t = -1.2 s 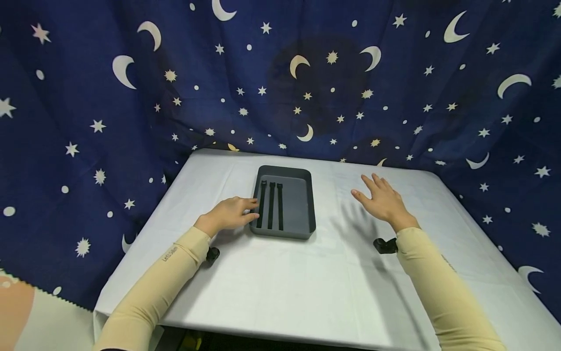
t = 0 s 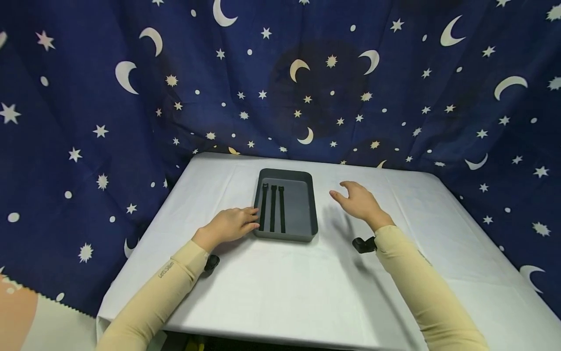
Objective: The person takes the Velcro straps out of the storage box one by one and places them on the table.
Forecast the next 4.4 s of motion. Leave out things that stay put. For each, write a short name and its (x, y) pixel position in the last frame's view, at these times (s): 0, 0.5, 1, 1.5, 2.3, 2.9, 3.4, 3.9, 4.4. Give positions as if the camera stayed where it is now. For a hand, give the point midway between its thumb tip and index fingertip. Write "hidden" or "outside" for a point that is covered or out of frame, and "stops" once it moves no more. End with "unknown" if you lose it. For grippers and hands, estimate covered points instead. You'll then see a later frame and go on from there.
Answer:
right hand: (346, 187) (328, 191) (313, 195) (301, 196) (285, 198) (278, 202) (274, 206) (273, 210) (272, 213)

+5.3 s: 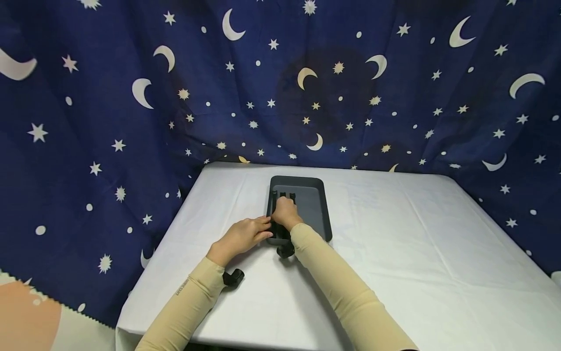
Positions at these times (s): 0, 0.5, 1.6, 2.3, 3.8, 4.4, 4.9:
black Velcro strap: (273, 213) (272, 212) (274, 212) (276, 209) (285, 201) stops
right hand: (283, 214) (282, 213) (285, 215) (285, 213) (293, 204) stops

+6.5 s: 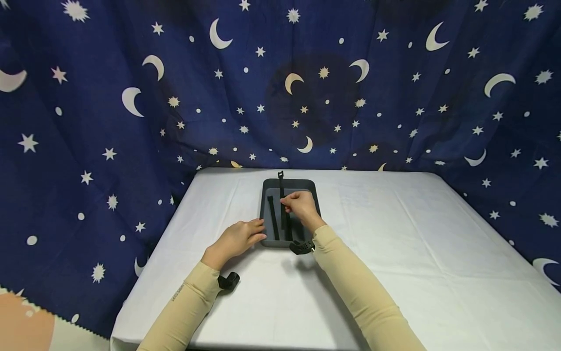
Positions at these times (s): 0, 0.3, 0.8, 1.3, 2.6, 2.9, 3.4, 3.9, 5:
black Velcro strap: (282, 200) (284, 200) (288, 200) (292, 198) (300, 197) (301, 197) (302, 197) (306, 198) (314, 201)
right hand: (290, 201) (291, 200) (296, 201) (300, 199) (308, 198) (310, 198) (311, 199) (315, 199) (322, 202)

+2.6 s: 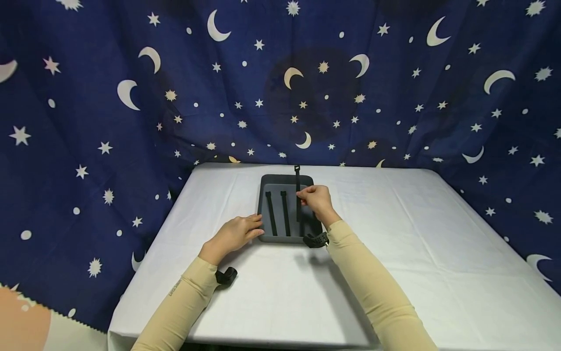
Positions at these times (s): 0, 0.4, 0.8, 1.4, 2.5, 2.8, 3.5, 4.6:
black Velcro strap: (298, 193) (300, 193) (301, 194) (304, 195) (312, 197) (314, 199) (317, 201) (324, 204)
right hand: (307, 194) (309, 194) (310, 195) (313, 196) (321, 199) (323, 199) (326, 201) (333, 205)

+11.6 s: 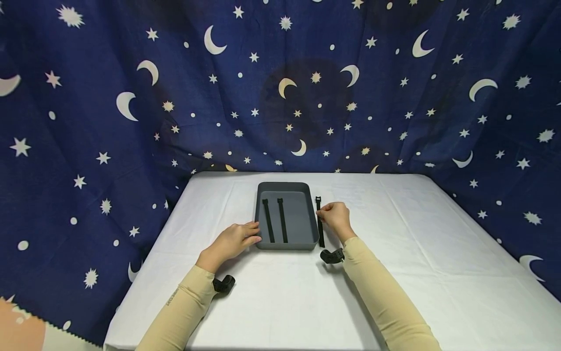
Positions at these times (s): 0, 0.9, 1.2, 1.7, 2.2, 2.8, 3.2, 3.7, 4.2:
right hand: (328, 213) (324, 210) (322, 210) (320, 209) (317, 209) (308, 210) (306, 210) stops

